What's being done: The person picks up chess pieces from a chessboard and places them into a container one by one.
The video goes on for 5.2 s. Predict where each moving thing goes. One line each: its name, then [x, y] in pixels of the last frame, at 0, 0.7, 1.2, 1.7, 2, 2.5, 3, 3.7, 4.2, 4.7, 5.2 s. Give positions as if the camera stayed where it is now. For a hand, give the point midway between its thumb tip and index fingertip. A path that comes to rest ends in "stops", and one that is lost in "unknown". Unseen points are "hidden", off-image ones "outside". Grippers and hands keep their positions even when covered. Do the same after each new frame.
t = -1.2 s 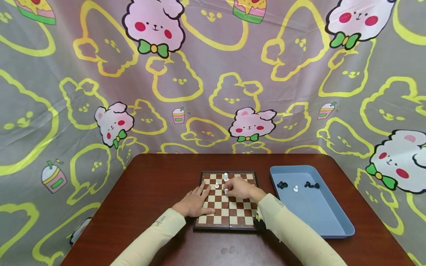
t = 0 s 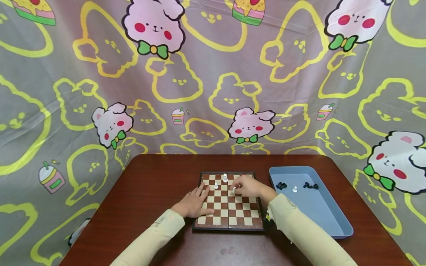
small white chess pawn: [233, 191] [247, 184] [255, 182] [267, 182] [273, 182] [282, 185] [281, 193] stops
right hand: [231, 191] [245, 186] [253, 184] [265, 183] [271, 183] [280, 186] [285, 187] [281, 185] [267, 183] [253, 181] [240, 182]

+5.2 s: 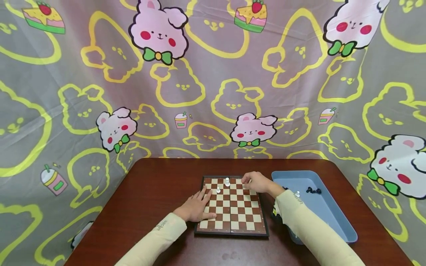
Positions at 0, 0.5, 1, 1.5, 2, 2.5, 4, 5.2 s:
tall white chess piece: [227, 183] [227, 183] [227, 181] [227, 182] [231, 183] [238, 182] [267, 182] [286, 184]
right hand: [242, 185] [232, 183] [226, 180] [224, 184] [229, 184] [235, 184] [265, 182] [283, 185]

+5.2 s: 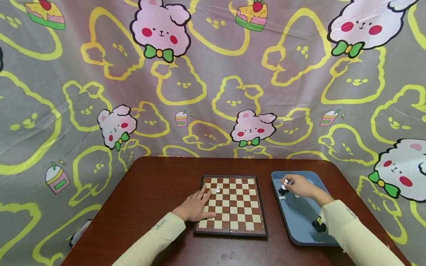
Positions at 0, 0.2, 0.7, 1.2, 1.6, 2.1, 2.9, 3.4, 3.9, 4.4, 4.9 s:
tall white chess piece: [285, 184] [284, 189] [279, 193] stops
small white chess pawn: [218, 190] [218, 190] [218, 190] [218, 190] [218, 190] [218, 190] [218, 190] [218, 190] [218, 188] [219, 189] [230, 189]
right hand: [283, 185] [285, 185] [282, 183] [269, 182] [256, 181] [243, 182] [226, 185] [219, 185] [216, 189] [217, 191] [227, 190]

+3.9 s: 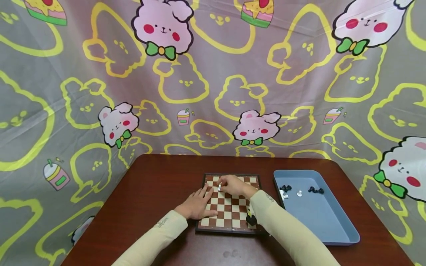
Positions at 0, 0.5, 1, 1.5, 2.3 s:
small white chess pawn: [220, 187] [220, 188] [231, 188] [247, 185] [274, 184]
right hand: [217, 188] [219, 190] [229, 189] [246, 186] [273, 183]

